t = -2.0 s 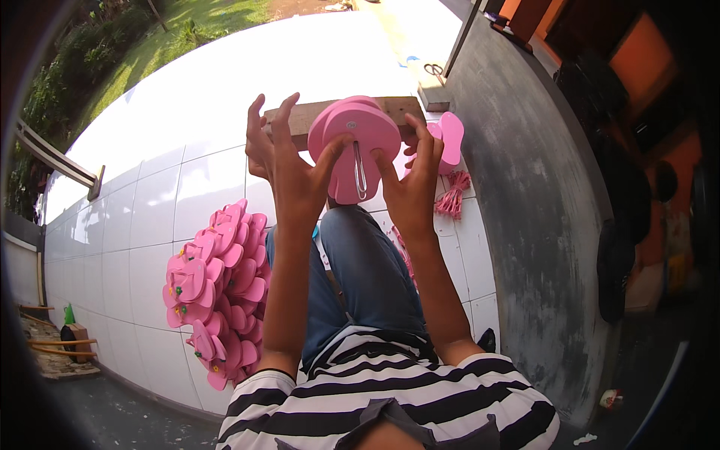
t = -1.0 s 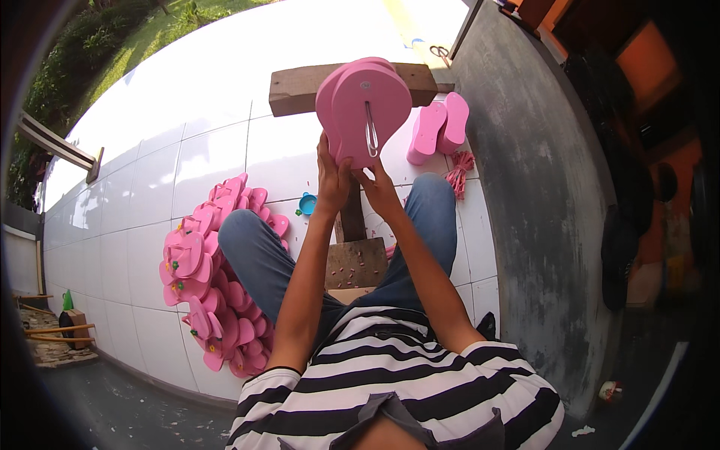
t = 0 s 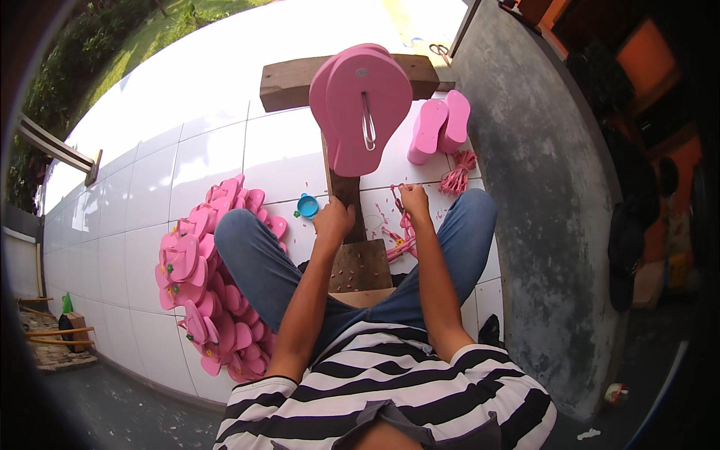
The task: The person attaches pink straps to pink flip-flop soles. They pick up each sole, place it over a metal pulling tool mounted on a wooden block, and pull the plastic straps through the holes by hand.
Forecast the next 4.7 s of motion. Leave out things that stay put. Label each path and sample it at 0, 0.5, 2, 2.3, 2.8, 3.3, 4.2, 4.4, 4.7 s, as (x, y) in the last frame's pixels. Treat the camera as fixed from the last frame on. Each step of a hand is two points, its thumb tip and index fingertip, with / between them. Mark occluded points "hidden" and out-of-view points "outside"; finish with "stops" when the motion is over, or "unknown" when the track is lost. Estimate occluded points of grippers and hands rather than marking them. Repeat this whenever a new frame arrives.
pink flip-flop sole: (366, 110) (366, 110) (366, 110) (366, 110) (366, 110) (356, 107) (365, 140) (365, 171) (369, 270)
pink strap with green flower: (398, 204) (409, 201) (263, 238) (354, 219) (404, 156) (370, 169) (383, 257) (385, 271) (389, 295)
left hand: (351, 207)/(332, 198) (400, 202)/(385, 177) (241, 202)/(263, 193) (326, 195)/(359, 170) (339, 185)/(345, 164) (340, 90)/(332, 64) (353, 128)/(356, 112) (341, 194)/(344, 174) (365, 241)/(354, 228)
right hand: (401, 185)/(402, 189) (426, 210)/(415, 213) (396, 291)/(388, 280) (377, 194)/(367, 181) (408, 151)/(403, 142) (367, 172)/(373, 163) (357, 140)/(359, 109) (359, 197)/(360, 167) (384, 252)/(405, 235)

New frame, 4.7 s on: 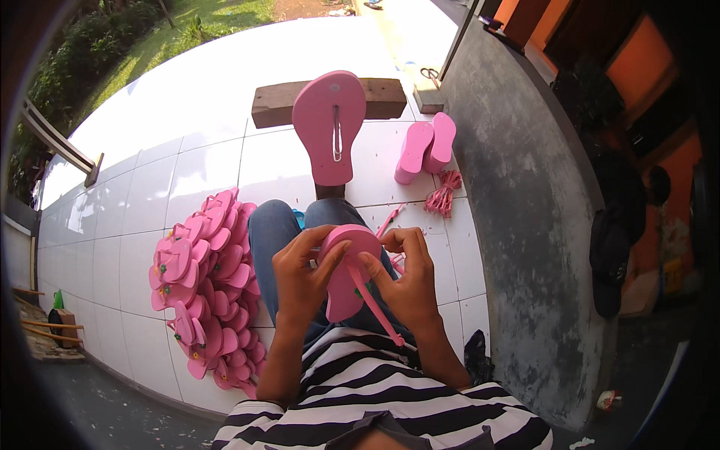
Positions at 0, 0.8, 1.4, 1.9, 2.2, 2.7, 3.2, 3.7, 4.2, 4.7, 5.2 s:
pink flip-flop sole: (348, 268) (394, 182) (366, 154) (358, 104) (355, 119) (355, 125) (355, 125) (355, 125) (354, 118) (356, 124) (359, 141)
pink strap with green flower: (367, 295) (361, 240) (369, 226) (374, 216) (376, 211) (367, 222) (356, 208) (360, 213) (354, 192) (365, 192) (346, 192)
left hand: (347, 243)/(337, 231) (309, 227)/(302, 205) (342, 184)/(333, 163) (340, 107)/(317, 100) (334, 181)/(330, 179) (357, 234)/(363, 237) (330, 221)/(329, 213) (341, 209)/(352, 213) (315, 83)/(314, 71) (346, 113)/(337, 95) (345, 104)/(366, 111)
right hand: (364, 255)/(385, 240) (410, 194)/(397, 178) (364, 186)/(379, 160) (358, 127)/(406, 98) (380, 187)/(403, 173) (393, 253)/(384, 253) (384, 230)/(379, 212) (356, 208)/(355, 193) (351, 178)/(360, 167) (355, 157)/(354, 148) (365, 129)/(370, 89)

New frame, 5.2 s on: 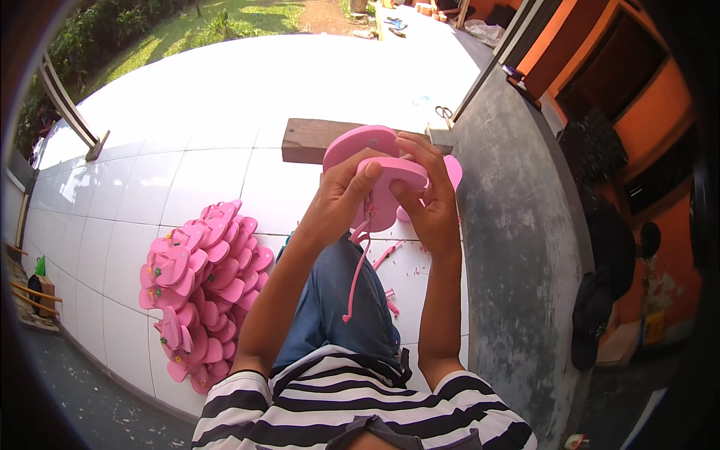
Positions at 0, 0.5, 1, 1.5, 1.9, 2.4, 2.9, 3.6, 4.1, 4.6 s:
pink flip-flop sole: (379, 191) (375, 209) (384, 228) (384, 310) (353, 296) (347, 270) (343, 243) (354, 202) (348, 167) (350, 175)
pink strap with green flower: (362, 242) (352, 280) (355, 294) (360, 366) (343, 297) (363, 319) (383, 251) (329, 312) (335, 240) (344, 247)
left hand: (377, 160)/(392, 165) (370, 164)/(383, 186) (379, 206)/(386, 202) (377, 289)/(387, 280) (347, 251)/(344, 245) (345, 230)/(346, 222) (372, 266)/(336, 240) (377, 211)/(342, 179) (320, 194)/(303, 175) (345, 302)/(358, 298)
right hand: (389, 184)/(400, 144) (369, 187)/(367, 170) (369, 221)/(371, 199) (372, 301)/(380, 273) (343, 292)/(358, 282) (356, 300)/(364, 295) (364, 248)/(373, 232) (368, 237)/(380, 227) (360, 205)/(367, 199) (348, 317)/(344, 317)

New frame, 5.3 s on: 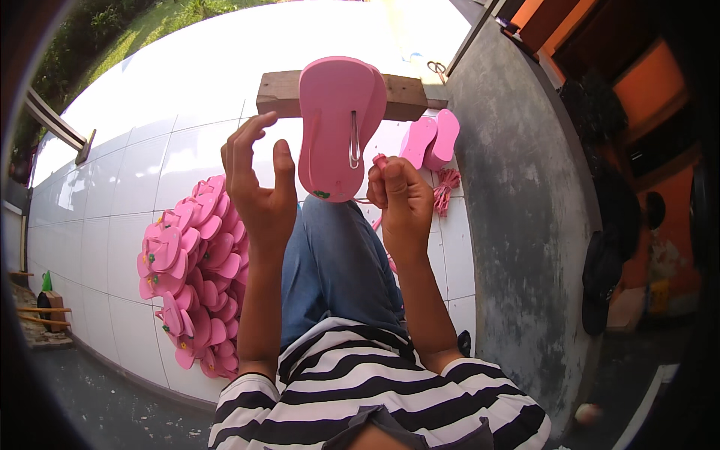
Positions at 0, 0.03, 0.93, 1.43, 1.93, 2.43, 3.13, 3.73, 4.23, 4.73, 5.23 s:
pink flip-flop sole: (334, 128) (334, 128) (338, 131) (336, 140) (339, 165) (338, 259) (384, 246) hidden hidden hidden (444, 262)
pink flip-flop sole: (360, 118) (360, 118) (360, 118) (360, 118) (360, 118) (360, 118) (360, 118) (360, 118) (360, 118) (360, 118) (343, 120)
pink strap with green flower: (349, 196) (348, 197) (354, 177) (352, 185) (344, 202) (358, 267) (391, 264) hidden hidden hidden hidden
pink strap with flower: hidden hidden hidden hidden hidden hidden hidden hidden (340, 238) (344, 238) (368, 171)
left hand: (282, 141)/(273, 117) (285, 126)/(277, 104) (345, 95)/(335, 85) (333, 109)/(331, 104) (322, 111)/(327, 108) (321, 227)/(317, 214) (338, 207)/(339, 201) (336, 242)/(335, 236) (333, 237)/(333, 230) (328, 209)/(324, 189) (346, 55)/(347, 60)
right hand: (391, 163)/(366, 174) (388, 162)/(363, 175) (371, 153)/(358, 173) (371, 154)/(355, 168) (369, 132)/(347, 114) (350, 258)/(359, 224) (413, 279)/(408, 270) (461, 270)/(463, 265) (344, 240)/(345, 233) (338, 218)/(329, 206) (364, 166)/(365, 156)

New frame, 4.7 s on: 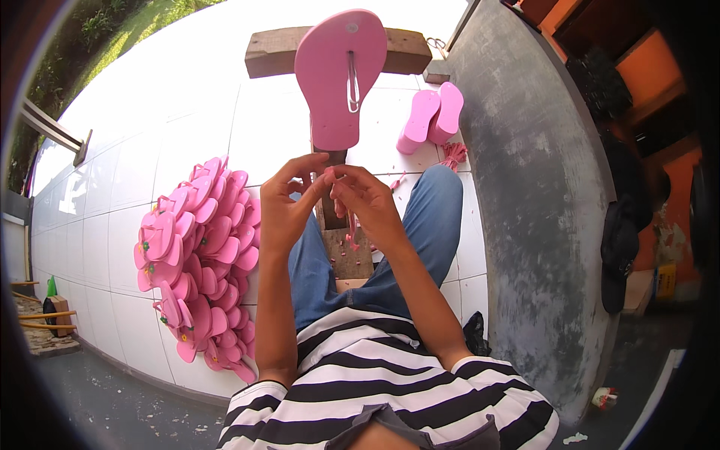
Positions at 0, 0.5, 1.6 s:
pink flip-flop sole: (339, 78) (340, 78) (347, 106)
pink strap with flower: (347, 208) (369, 124) (369, 162)
left hand: (328, 177)/(323, 155) (340, 7)/(342, 16) (348, 73)/(348, 67)
right hand: (339, 186)/(329, 175) (365, 119)/(365, 107) (365, 80)/(349, 78)

